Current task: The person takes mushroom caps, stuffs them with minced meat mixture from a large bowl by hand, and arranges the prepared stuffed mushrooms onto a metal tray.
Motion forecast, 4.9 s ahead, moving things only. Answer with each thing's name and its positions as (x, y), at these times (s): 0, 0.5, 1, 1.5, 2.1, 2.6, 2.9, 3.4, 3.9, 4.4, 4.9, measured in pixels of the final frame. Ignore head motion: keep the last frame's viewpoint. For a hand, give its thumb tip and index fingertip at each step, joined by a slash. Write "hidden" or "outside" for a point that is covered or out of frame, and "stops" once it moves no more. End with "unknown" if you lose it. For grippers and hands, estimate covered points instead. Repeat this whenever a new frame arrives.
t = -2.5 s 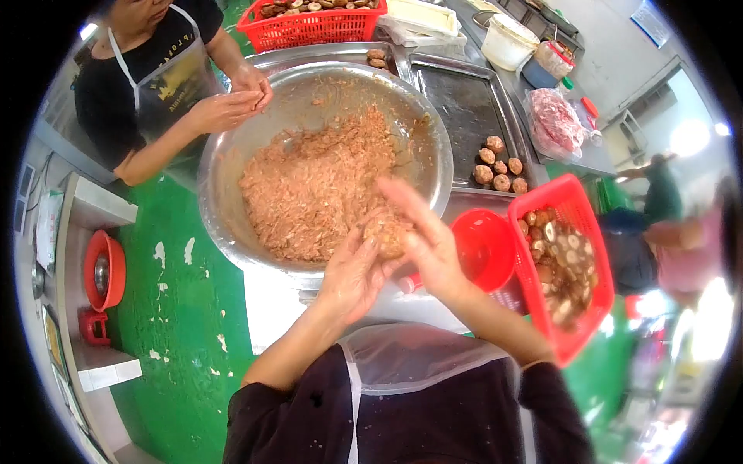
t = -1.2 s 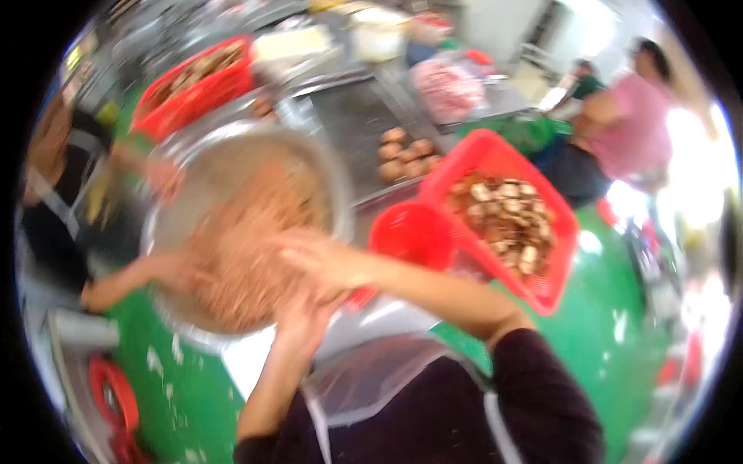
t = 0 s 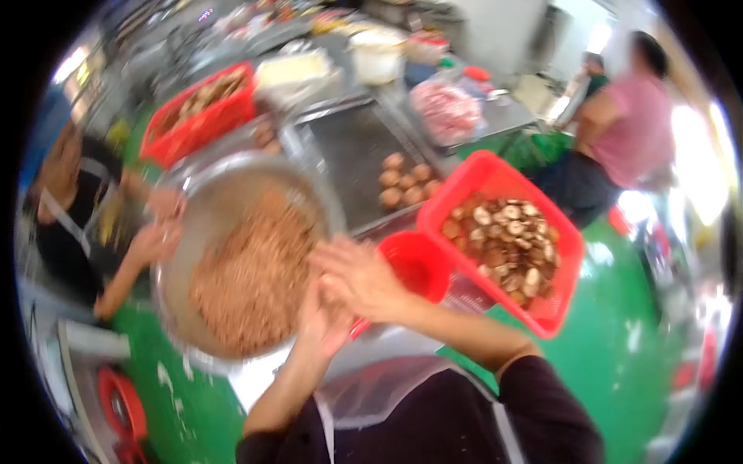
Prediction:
stuffed mushroom cap: (333, 290) (335, 296) hidden hidden hidden (414, 266) (420, 270) (401, 226) (388, 199) (380, 182) (359, 196)
left hand: (315, 277)/(333, 261) (315, 282)/(338, 268) (323, 272)/(344, 262) (322, 267)/(344, 248) (360, 260)/(380, 248) (394, 243)/(412, 237) (394, 258)/(416, 257) (383, 244)/(398, 231) (420, 230)/(438, 226) (371, 169)/(377, 176) (360, 181)/(355, 186)
right hand: (325, 284)/(317, 260) (319, 275)/(306, 261) (307, 282)/(304, 265) (325, 297)/(314, 256) (349, 278)/(347, 253) (397, 240)/(380, 227) (394, 238)/(370, 229) (382, 268)/(368, 234) (429, 227)/(420, 216) (513, 210)/(506, 207) (522, 228)/(515, 223)

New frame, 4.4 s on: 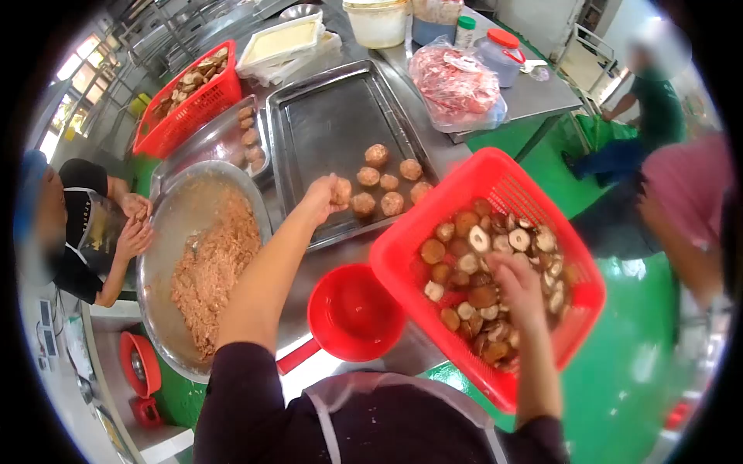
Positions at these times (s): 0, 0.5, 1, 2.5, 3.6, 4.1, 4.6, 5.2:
stuffed mushroom cap: hidden hidden hidden (193, 353) (177, 342) (181, 340) (183, 339) (187, 335)
left hand: (333, 174)/(342, 181) (338, 175)/(336, 179) (435, 261)/(441, 257) (188, 350)/(196, 338) (174, 344)/(173, 327) (176, 340)/(177, 325) (179, 340)/(179, 326) (183, 322)/(193, 313)
right hand: (501, 268)/(493, 259) (514, 287)/(508, 276) (504, 320)/(499, 310) (210, 306)/(212, 298) (188, 298)/(190, 290) (194, 318)/(191, 310) (254, 304)/(254, 294) (177, 337)/(169, 325)

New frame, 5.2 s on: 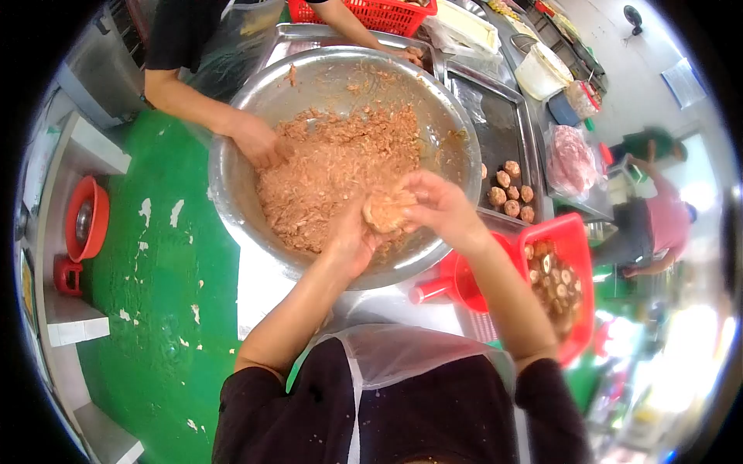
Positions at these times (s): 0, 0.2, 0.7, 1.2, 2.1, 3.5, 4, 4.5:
stuffed mushroom cap: (385, 212) (386, 224) (389, 235) (399, 236) (405, 234) (406, 248) hidden hidden
left hand: (362, 193)/(388, 192) (368, 200)/(395, 202) (380, 212)/(392, 198) (405, 247)/(408, 214) (379, 211)/(412, 215) (388, 231)/(417, 220) (381, 233)/(409, 224) (372, 230)/(393, 213)
right hand: (402, 209)/(391, 188) (401, 224)/(393, 208) (404, 236)/(395, 226) (405, 237)/(399, 220) (428, 240)/(430, 230) (401, 257)/(396, 221) (396, 266)/(386, 233) (396, 225)/(390, 195)

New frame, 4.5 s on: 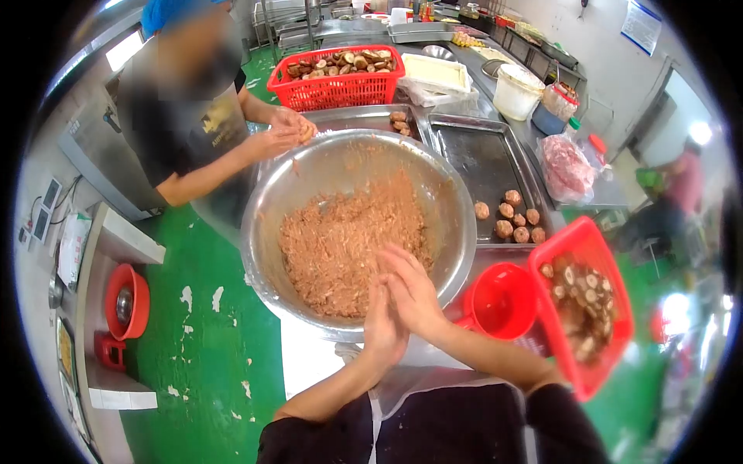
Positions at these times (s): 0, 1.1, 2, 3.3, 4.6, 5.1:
stuffed mushroom cap: hidden hidden hidden (467, 268) (482, 233) (481, 234)
left hand: (376, 286)/(392, 269) (396, 246)/(419, 246) (382, 269)/(405, 260) (466, 241)/(488, 247) (502, 220)/(496, 216) (534, 241)/(533, 241)
right hand: (392, 278)/(383, 255) (384, 270)/(377, 240) (376, 265)/(372, 237) (515, 265)/(507, 244) (584, 300)/(584, 296) (567, 297)/(569, 287)

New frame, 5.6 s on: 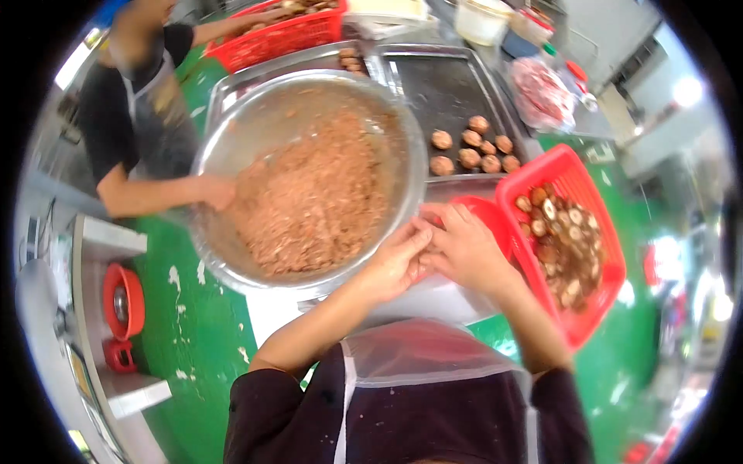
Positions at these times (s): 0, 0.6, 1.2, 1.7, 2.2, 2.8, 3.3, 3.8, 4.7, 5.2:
stuffed mushroom cap: (455, 245) (249, 263) (290, 233) (293, 238) (288, 238) (283, 242) (290, 247) (266, 241) (285, 245) (307, 243)
left hand: (424, 227)/(439, 221) (243, 258)/(247, 247) (269, 225)/(288, 214) (280, 224)/(298, 215) (275, 230)/(284, 217) (279, 237)/(282, 222) (276, 235)/(288, 226) (249, 237)/(258, 223) (259, 233)/(288, 213) (291, 235)/(316, 221)
right hand: (426, 253)/(422, 219) (356, 222)/(359, 215) (297, 224)/(291, 222) (303, 246)/(289, 226) (291, 245)/(282, 227) (291, 250)/(283, 235) (302, 242)/(292, 235) (318, 204)/(312, 196) (281, 242)/(264, 220) (290, 201)/(280, 183)

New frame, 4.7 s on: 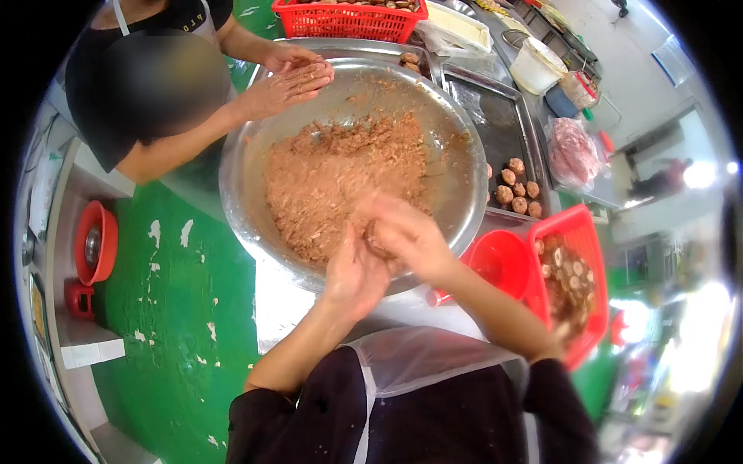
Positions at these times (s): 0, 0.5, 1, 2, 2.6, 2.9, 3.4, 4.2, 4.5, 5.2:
stuffed mushroom cap: (381, 239) (403, 243) (400, 249) (382, 237) (389, 247) (393, 253) (464, 201) (514, 163) (498, 163) (490, 170)
left hand: (349, 217)/(386, 205) (379, 228)/(404, 221) (370, 225)/(406, 217) (329, 220)/(377, 211) (335, 222)/(388, 212) (334, 226)/(392, 215) (393, 223)/(438, 218) (520, 153)/(520, 159) (507, 160)/(502, 163) (499, 172)/(494, 171)
right hand: (382, 235)/(367, 205) (419, 196)/(399, 172) (396, 235)/(393, 202) (375, 197)/(361, 176) (367, 226)/(359, 189) (350, 219)/(342, 191) (407, 249)/(412, 203) (580, 276)/(581, 266) (580, 274)/(578, 267) (579, 267)/(573, 265)

